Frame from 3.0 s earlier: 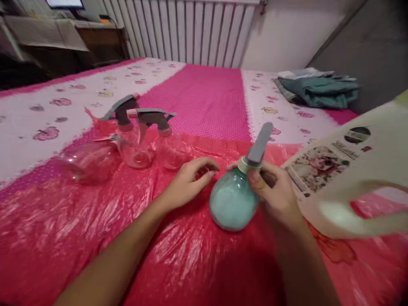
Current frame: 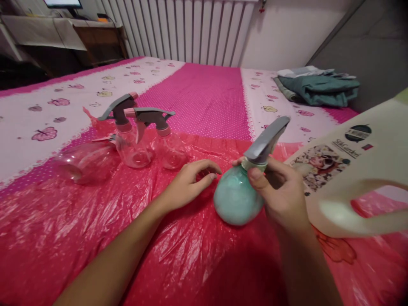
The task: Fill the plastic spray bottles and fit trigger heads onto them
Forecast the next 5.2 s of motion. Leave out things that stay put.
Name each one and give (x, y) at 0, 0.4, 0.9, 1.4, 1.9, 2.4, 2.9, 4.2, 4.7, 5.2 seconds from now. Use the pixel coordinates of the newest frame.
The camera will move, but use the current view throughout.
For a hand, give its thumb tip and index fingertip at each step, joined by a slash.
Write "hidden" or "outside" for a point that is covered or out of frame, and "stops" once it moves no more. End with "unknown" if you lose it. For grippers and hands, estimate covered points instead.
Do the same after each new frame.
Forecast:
green spray bottle with grey trigger head: (240, 190) (237, 187) (232, 192) (231, 192) (234, 201) (234, 188) (237, 182) (234, 187) (233, 192) (232, 200)
right hand: (245, 166)/(239, 167) (231, 170)/(232, 171) (224, 176)/(224, 173) (226, 177)/(225, 172) (253, 173)/(236, 167) (241, 170)/(235, 164) (242, 166)/(239, 164) (238, 167)/(234, 165) (240, 174)/(233, 169) (236, 177)/(229, 171)

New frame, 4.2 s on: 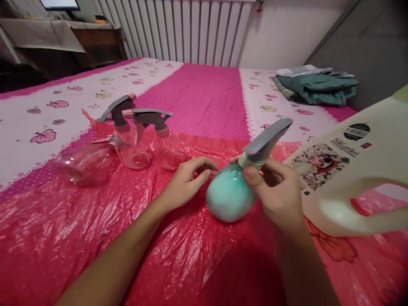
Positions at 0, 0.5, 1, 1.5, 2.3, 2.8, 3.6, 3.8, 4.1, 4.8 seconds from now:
green spray bottle with grey trigger head: (233, 187) (233, 192) (232, 200) (230, 196) (231, 189) (238, 200) (237, 186) (239, 191) (240, 189) (239, 188)
right hand: (238, 166)/(234, 165) (239, 174)/(233, 169) (235, 177)/(229, 171) (234, 176)/(229, 171) (230, 173)/(230, 168) (235, 177)/(234, 172) (239, 167)/(238, 166) (242, 165)/(239, 166) (243, 166)/(240, 167) (240, 166)/(241, 173)

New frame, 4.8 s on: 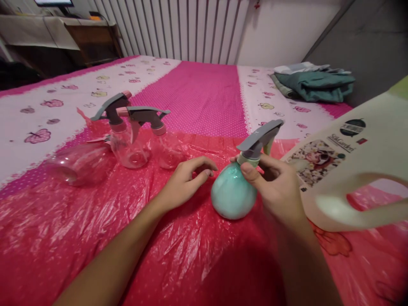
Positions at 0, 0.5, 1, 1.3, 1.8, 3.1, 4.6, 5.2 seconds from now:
green spray bottle with grey trigger head: (236, 185) (229, 183) (230, 180) (233, 177) (231, 177) (243, 192) (242, 203) (241, 191)
left hand: (212, 171)/(217, 172) (213, 171)/(218, 172) (216, 173)/(220, 170) (216, 174)/(219, 162) (218, 185)/(223, 169) (218, 173)/(224, 174) (219, 178)/(222, 176) (219, 178)/(222, 176)
right hand: (237, 163)/(238, 171) (229, 164)/(228, 163) (236, 158)/(233, 156) (240, 159)/(237, 156) (230, 161)/(229, 161) (252, 155)/(235, 167) (253, 161)/(235, 169) (251, 160)/(240, 168)

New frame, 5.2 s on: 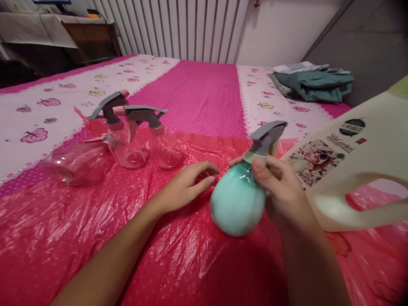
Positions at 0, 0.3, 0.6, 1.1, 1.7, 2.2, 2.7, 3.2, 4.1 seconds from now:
left hand: (218, 179)/(221, 177) (218, 179)/(221, 178) (217, 179)/(221, 177) (218, 179)/(221, 177) (225, 187)/(228, 177) (225, 200)/(235, 178) (224, 186)/(228, 177) (214, 171)/(218, 172) (222, 189)/(222, 186)
right hand: (250, 160)/(239, 169) (243, 161)/(235, 172) (243, 162)/(232, 172) (243, 160)/(234, 170) (234, 163)/(232, 172) (236, 159)/(232, 171) (241, 157)/(237, 168) (239, 159)/(241, 173) (243, 157)/(242, 170)

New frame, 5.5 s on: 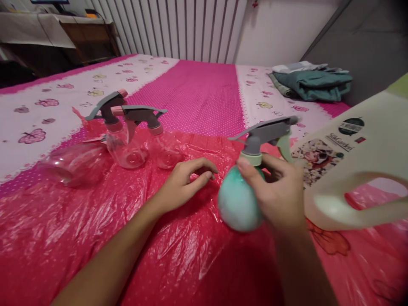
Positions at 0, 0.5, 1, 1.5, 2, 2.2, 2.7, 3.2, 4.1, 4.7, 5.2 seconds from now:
green spray bottle with grey trigger head: (242, 192) (244, 195) (242, 199) (237, 181) (232, 172) (228, 173) (229, 173) (227, 173) (224, 157) (225, 149) (225, 149)
clear pink spray bottle with grey trigger head: (163, 147) (163, 147) (163, 147) (163, 147) (163, 147) (163, 147) (163, 147) (158, 147) (192, 158) (207, 187) (213, 191)
left hand: (214, 174)/(217, 176) (215, 175)/(218, 176) (214, 175)/(218, 177) (219, 180)/(220, 175) (215, 178)/(220, 167) (213, 176)/(218, 170) (161, 151)/(146, 142) (171, 149)/(152, 132) (203, 172)/(188, 145) (212, 206)/(215, 176) (218, 223)/(225, 167)
right hand: (238, 160)/(244, 176) (242, 160)/(243, 175) (235, 163)/(238, 178) (242, 156)/(238, 158) (234, 155)/(233, 156) (232, 164)/(230, 159) (220, 187)/(226, 164) (220, 190)/(226, 162) (221, 172)/(236, 146) (251, 168)/(245, 165) (219, 191)/(215, 174)

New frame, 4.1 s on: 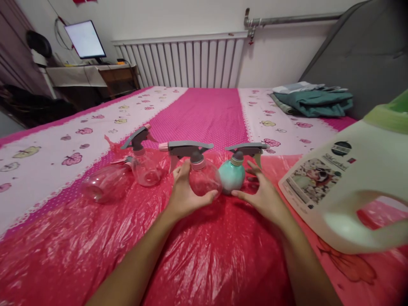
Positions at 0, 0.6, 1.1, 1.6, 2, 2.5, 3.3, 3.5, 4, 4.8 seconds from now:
clear pink spray bottle with grey trigger head: (203, 176) (218, 202) (223, 205) (222, 211) (223, 208) (224, 213) (220, 219) (220, 221) (218, 224) (215, 228)
left hand: (214, 189)/(200, 164) (223, 221)/(224, 192) (229, 238)/(233, 184) (226, 244)/(238, 188) (229, 240)/(236, 180) (232, 231)/(232, 181) (231, 220)/(230, 186) (226, 203)/(233, 189) (222, 201)/(233, 187) (205, 193)/(221, 184)
right hand: (230, 189)/(243, 164) (255, 186)/(249, 183) (228, 206)/(224, 191) (232, 216)/(223, 197) (225, 204)/(225, 191) (225, 202)/(229, 179) (236, 199)/(234, 181) (241, 191)/(239, 184) (233, 188)/(231, 180) (217, 263)/(198, 201)

